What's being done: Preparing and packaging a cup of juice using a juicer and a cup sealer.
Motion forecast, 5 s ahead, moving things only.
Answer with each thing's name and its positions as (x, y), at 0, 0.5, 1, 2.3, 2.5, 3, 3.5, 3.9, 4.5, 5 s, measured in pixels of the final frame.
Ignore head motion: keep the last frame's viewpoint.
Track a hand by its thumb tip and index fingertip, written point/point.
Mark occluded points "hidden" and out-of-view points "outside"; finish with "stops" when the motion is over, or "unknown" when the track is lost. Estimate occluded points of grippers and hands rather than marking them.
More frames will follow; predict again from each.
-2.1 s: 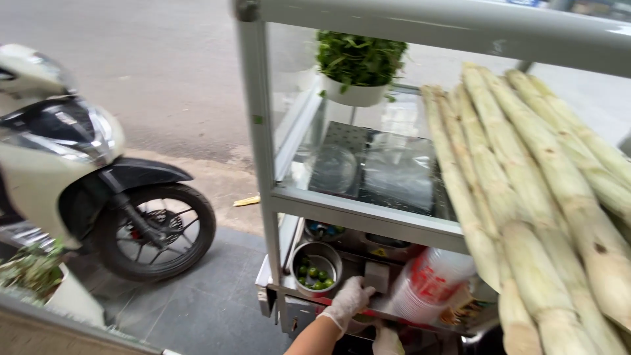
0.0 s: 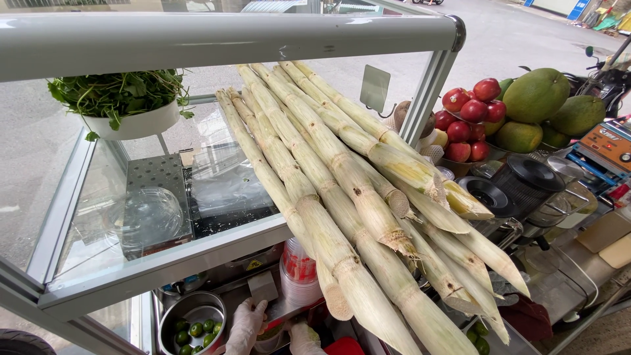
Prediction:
clear plastic pitcher: hidden (268, 338) (275, 331) (268, 327) (271, 319) (277, 321) (269, 315) (263, 335) (276, 313) (277, 327)
clear plastic drink cup: hidden hidden hidden (436, 346) (436, 346) (436, 346) (436, 346) (439, 351) (319, 341) outside
left hand: (266, 303)/(253, 300) (265, 303)/(250, 300) (268, 297)/(265, 300) (266, 292)/(268, 281) (264, 293)/(266, 283) (270, 273)/(267, 279) (403, 316)/(400, 287) outside/(428, 354) outside outside

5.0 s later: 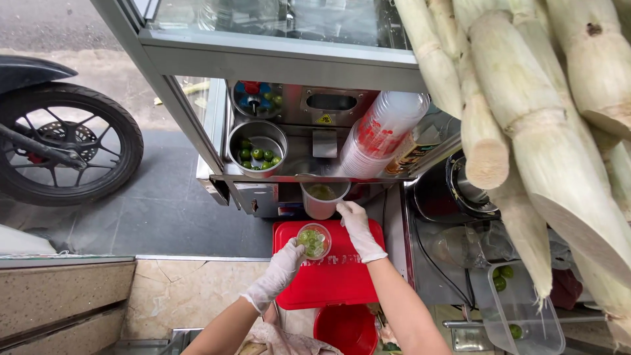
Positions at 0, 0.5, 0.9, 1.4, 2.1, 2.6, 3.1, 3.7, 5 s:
clear plastic pitcher: (323, 197) (321, 198) (337, 209) (350, 241) (357, 248) (352, 244) (354, 241) (359, 229) (328, 211)
left hand: (305, 250)/(305, 243) (308, 144)/(313, 157) (302, 142)/(318, 157) (297, 140)/(315, 155) unknown
right hand: (338, 204)/(337, 204) (337, 208)/(335, 207) (355, 222)/(352, 221) (361, 248)/(373, 247) (341, 250)/(357, 247) (332, 246)/(347, 242) (325, 250)/(339, 246) (377, 233)/(384, 232) (341, 223)/(348, 220)

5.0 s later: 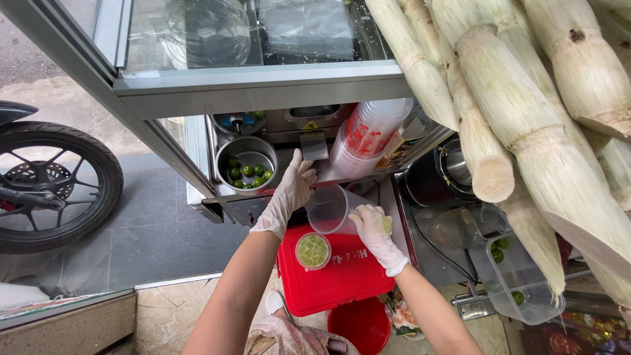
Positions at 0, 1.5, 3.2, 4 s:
clear plastic pitcher: (337, 210) (331, 197) (379, 185) hidden
clear plastic drink cup: (313, 251) (309, 263) outside outside
left hand: (295, 151)/(310, 162) (308, 283)/(298, 236) (490, 331)/(526, 301) outside
right hand: (351, 216)/(358, 212) (321, 198)/(325, 192) (512, 339)/(479, 322) outside/(627, 251)

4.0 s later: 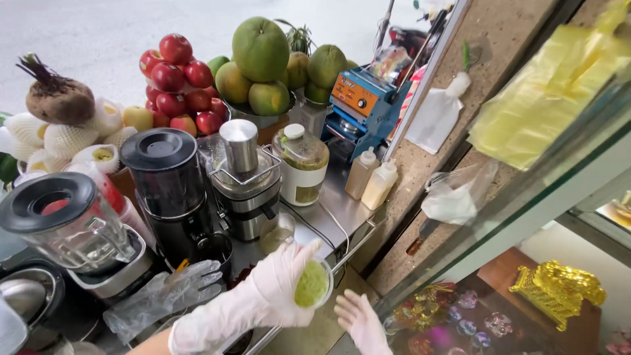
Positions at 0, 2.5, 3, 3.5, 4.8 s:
clear plastic drink cup: (311, 284) (337, 139) (336, 135) hidden hidden
cup sealer's sliding metal tray: (341, 128) (341, 128) (341, 128) (342, 135) (343, 145)
roll of printed sealing film: (390, 65) (390, 65) (390, 65) (390, 65) (391, 81)
left hand: (307, 315)/(314, 246) (343, 148)/(329, 124) (341, 151)/(329, 123) (324, 162)/(308, 138) (320, 176)/(301, 158)

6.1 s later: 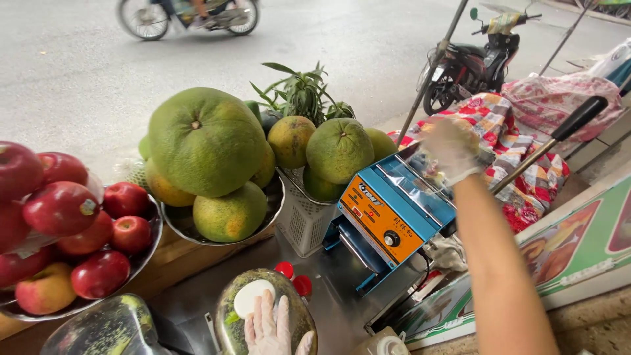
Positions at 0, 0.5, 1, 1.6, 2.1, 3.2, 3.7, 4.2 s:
clear plastic drink cup: hidden hidden hidden hidden hidden (350, 257) (351, 250) (336, 340)
cup sealer lever with black grip: (580, 118) (569, 124) (372, 300) (552, 128) (573, 118) stops
left hand: (309, 333)/(280, 297) (310, 330)/(282, 294) (305, 331)/(282, 296) (309, 327)/(283, 292) (309, 320)/(286, 284) (366, 282)/(342, 234) (359, 271)/(349, 231) (333, 340)/(341, 305)
right hand: (426, 134)/(435, 123) (583, 107)/(566, 108) (371, 299)/(375, 282) (567, 121)/(558, 120) (361, 196)/(367, 189) unknown

